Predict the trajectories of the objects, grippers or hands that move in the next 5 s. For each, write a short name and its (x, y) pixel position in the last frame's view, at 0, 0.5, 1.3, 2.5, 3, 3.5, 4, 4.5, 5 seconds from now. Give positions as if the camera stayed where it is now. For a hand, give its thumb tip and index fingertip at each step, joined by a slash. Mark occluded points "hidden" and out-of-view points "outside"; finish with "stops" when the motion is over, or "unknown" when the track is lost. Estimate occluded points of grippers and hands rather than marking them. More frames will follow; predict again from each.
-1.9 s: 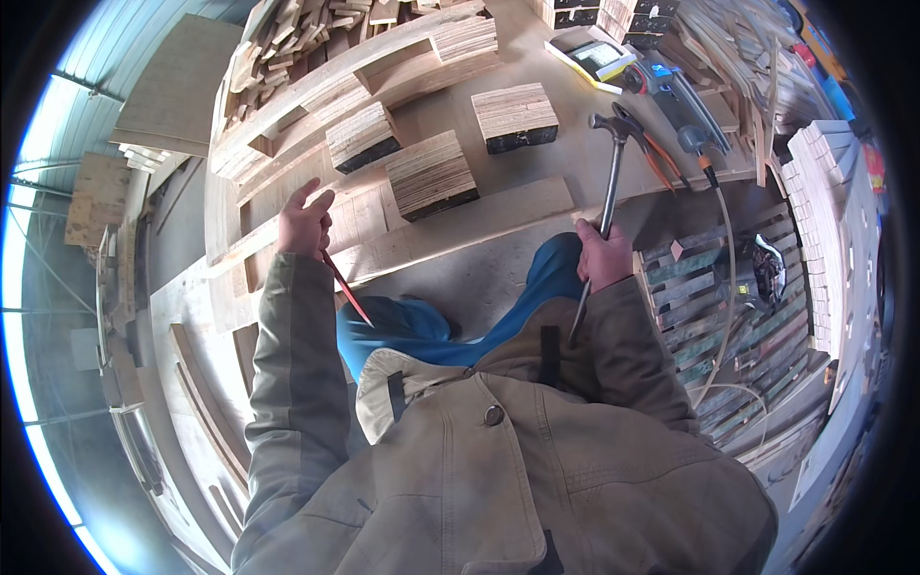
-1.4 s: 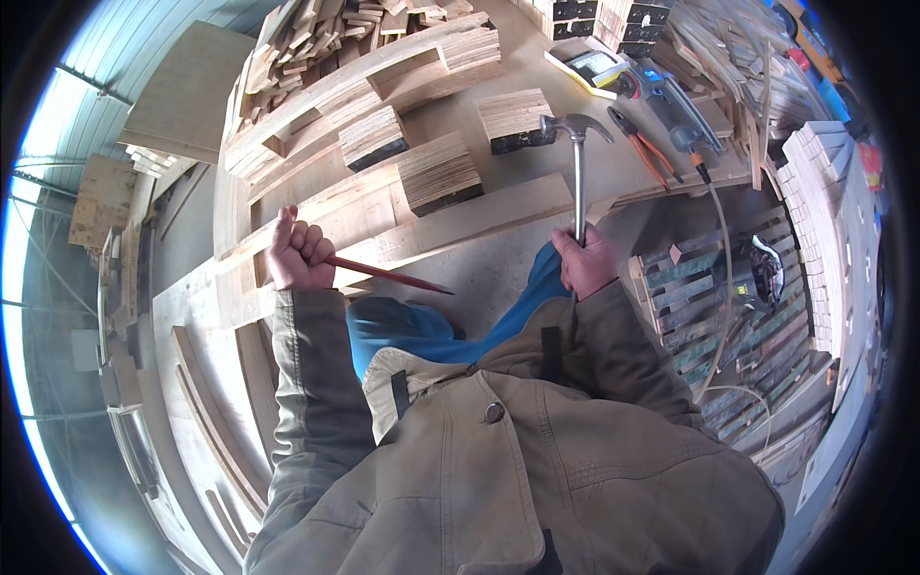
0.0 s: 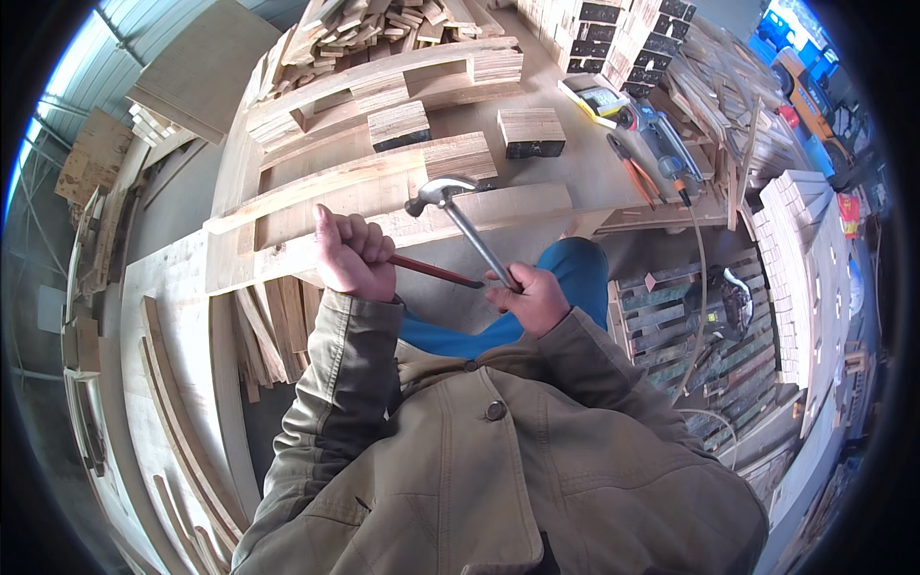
steel claw hammer: (476, 241) (562, 217) (569, 225) (609, 153) (565, 28) outside (510, 20) outside (515, 15)
red metal chisel: (402, 262) (369, 129) (412, 97) (443, 81) (448, 62) stops
left hand: (310, 204)/(342, 235) (290, 65)/(306, 106) (373, 29)/(376, 62) (462, 34)/(454, 61) (471, 41)/(471, 67) stops
right hand: (488, 290)/(490, 280) (546, 242)/(549, 250) (554, 246)/(557, 255) (592, 193)/(596, 201) (593, 74)/(607, 76) outside (554, 53)/(573, 45) outside (567, 44)/(583, 36)

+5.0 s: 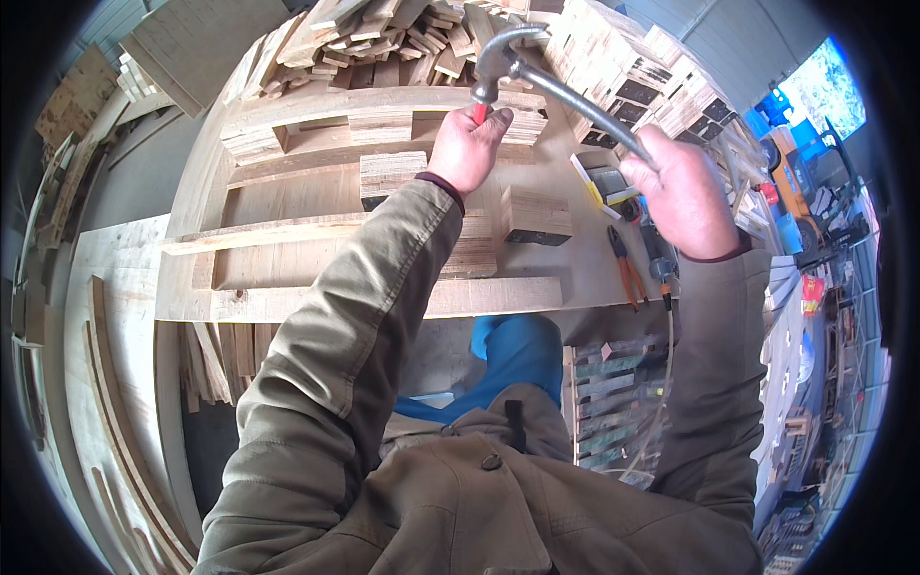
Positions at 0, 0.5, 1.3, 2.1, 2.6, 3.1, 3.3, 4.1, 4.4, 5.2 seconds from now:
steel claw hammer: (582, 105) (590, 111) (674, 126) (681, 112) (583, 159) (720, 126) (610, 142) (593, 145) (601, 144) (523, 301)
red metal chisel: (476, 122) (477, 127) (496, 135) (485, 139) (481, 141) (488, 142) (485, 145) (486, 146) (487, 145) (487, 276)
left hand: (507, 112)/(496, 140) (512, 117)/(500, 143) (527, 129)/(509, 157) (518, 133)/(503, 158) (515, 133)/(499, 160) (518, 138)/(504, 162) (514, 139)/(501, 163) (516, 140)/(502, 165) (516, 140)/(502, 165) (517, 255)/(492, 261)
right hand: (629, 163)/(649, 159) (629, 166)/(641, 160) (653, 158)/(663, 157) (659, 159)/(669, 162) (617, 212)/(630, 209) (682, 136)/(688, 144) (625, 200)/(636, 196) (634, 184)/(646, 181) (622, 194)/(636, 194) (517, 343)/(527, 345)

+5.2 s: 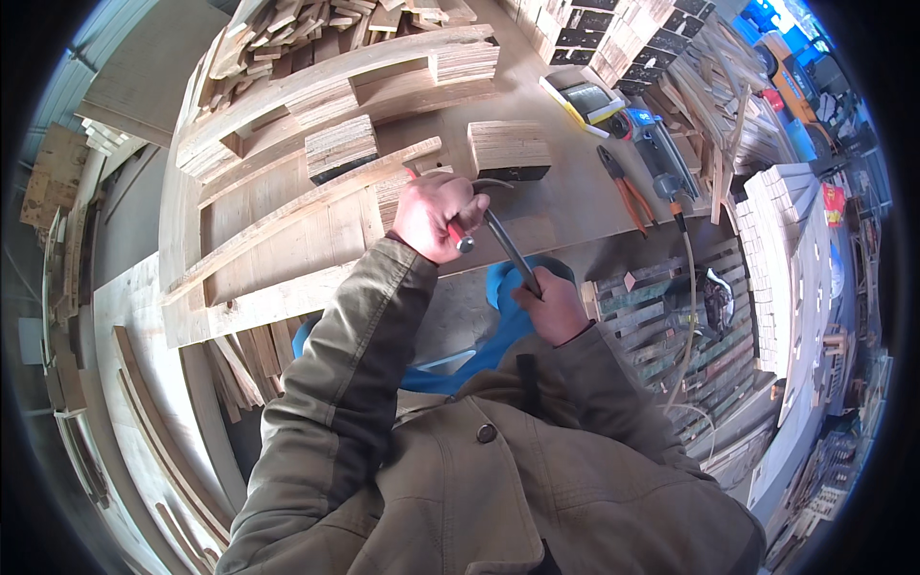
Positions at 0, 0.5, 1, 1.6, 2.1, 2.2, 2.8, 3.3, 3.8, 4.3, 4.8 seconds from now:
steel claw hammer: (509, 247) (504, 249) (546, 262) (586, 227) (577, 171) (575, 163) (584, 187) stops
red metal chisel: (454, 230) (393, 224) (289, 233) (244, 341) (244, 345) (245, 343) (247, 342) (315, 334) (429, 346) (431, 325) (604, 190)
left hand: (483, 200)/(457, 212) (427, 184)/(415, 201) (235, 242)/(268, 247) (202, 356)/(219, 363) (202, 358)/(217, 364) (202, 358)/(219, 365) (205, 352)/(222, 361) (250, 325)/(269, 339) (377, 312)/(392, 330) (431, 341)/(436, 323) (386, 333)/(388, 332)
right hand: (515, 294)/(527, 293) (501, 296)/(514, 300) (537, 301)/(546, 305) (576, 260)/(580, 266) (577, 203)/(578, 193) (571, 192)/(577, 177) (589, 243)/(599, 231) (530, 294)/(538, 269) (476, 368)/(477, 344) (478, 349)/(492, 342) (616, 239)/(622, 242)

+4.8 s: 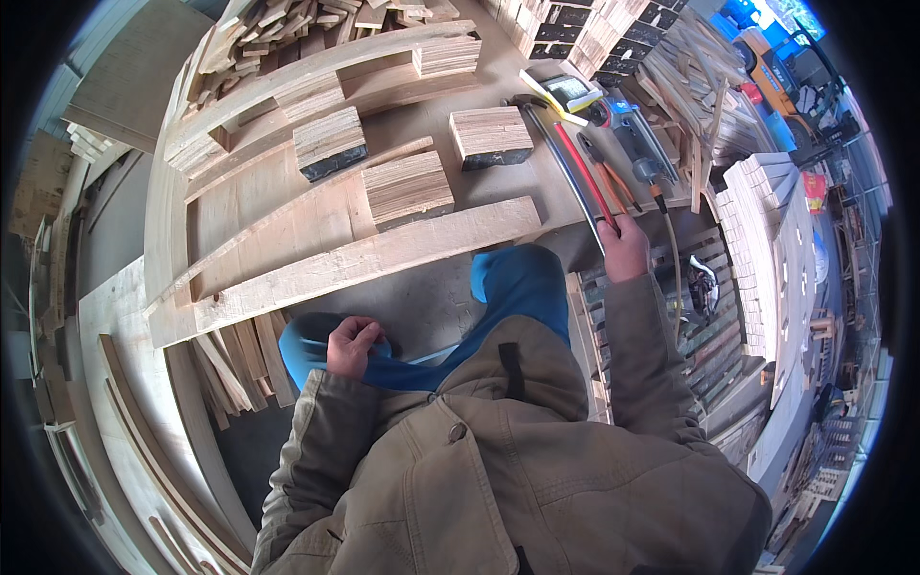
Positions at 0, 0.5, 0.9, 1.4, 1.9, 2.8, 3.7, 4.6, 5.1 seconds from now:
red metal chisel: (585, 174) (577, 151) (579, 161) stops
plywood block with black side: (408, 191) (408, 191) (408, 191) (408, 191) (408, 191) (410, 187) (400, 226) stops
left hand: (374, 324)/(376, 324) (375, 325)/(379, 326) (377, 325)/(379, 326) (367, 298)/(361, 289) (358, 248)/(335, 218) (389, 226)/(388, 165) (388, 265)/(369, 195) (396, 266)/(378, 187) (397, 264)/(380, 185)
right hand: (599, 222)/(605, 225) (593, 187)/(608, 174) (582, 223)/(598, 202) (570, 234)/(587, 211) (562, 232)/(578, 210) (560, 233)/(578, 210) (612, 204)/(629, 179) (607, 197)/(613, 166) (621, 194)/(626, 165)

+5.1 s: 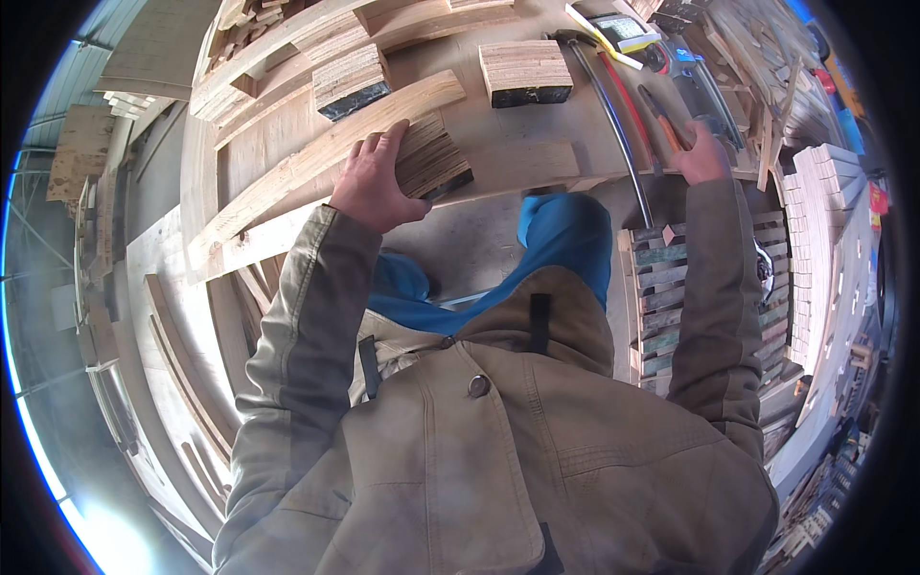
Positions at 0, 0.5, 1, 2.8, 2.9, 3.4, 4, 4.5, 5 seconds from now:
orange-handled pliers: (666, 124) (709, 139) (503, 253) (493, 245) (492, 246) (487, 251) (480, 250) (471, 252) (471, 252)
left hand: (419, 205)/(402, 123) (424, 201)/(401, 116) (431, 136)/(409, 117) (446, 137)/(417, 124) (446, 137)/(417, 125) (450, 138)/(417, 136) stops
right hand: (679, 152)/(688, 121) (693, 153)/(701, 137) (509, 282)/(513, 275) (502, 275)/(515, 265) (503, 278)/(517, 269) (496, 289)/(508, 273) (488, 289)/(498, 275) (473, 297)/(487, 279) (470, 296)/(486, 283)

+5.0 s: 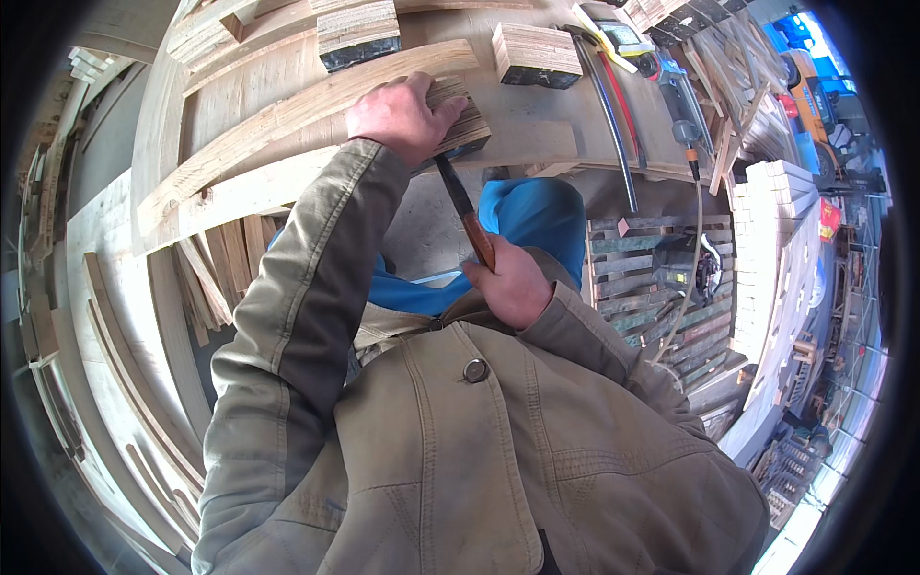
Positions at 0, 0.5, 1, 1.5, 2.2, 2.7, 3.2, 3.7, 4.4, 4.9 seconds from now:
orange-handled pliers: (470, 220) (473, 214) (499, 213) (492, 225) (461, 234) (467, 227) (472, 224) (463, 215) (443, 206) (441, 203)
right hand: (465, 267)/(477, 255) (469, 262)/(477, 252) (507, 255)/(510, 241) (496, 266)/(496, 256) (434, 282)/(440, 270) (444, 276)/(450, 260) (447, 267)/(449, 250) (436, 250)/(437, 239) (401, 230)/(396, 235) (398, 232)/(389, 227)

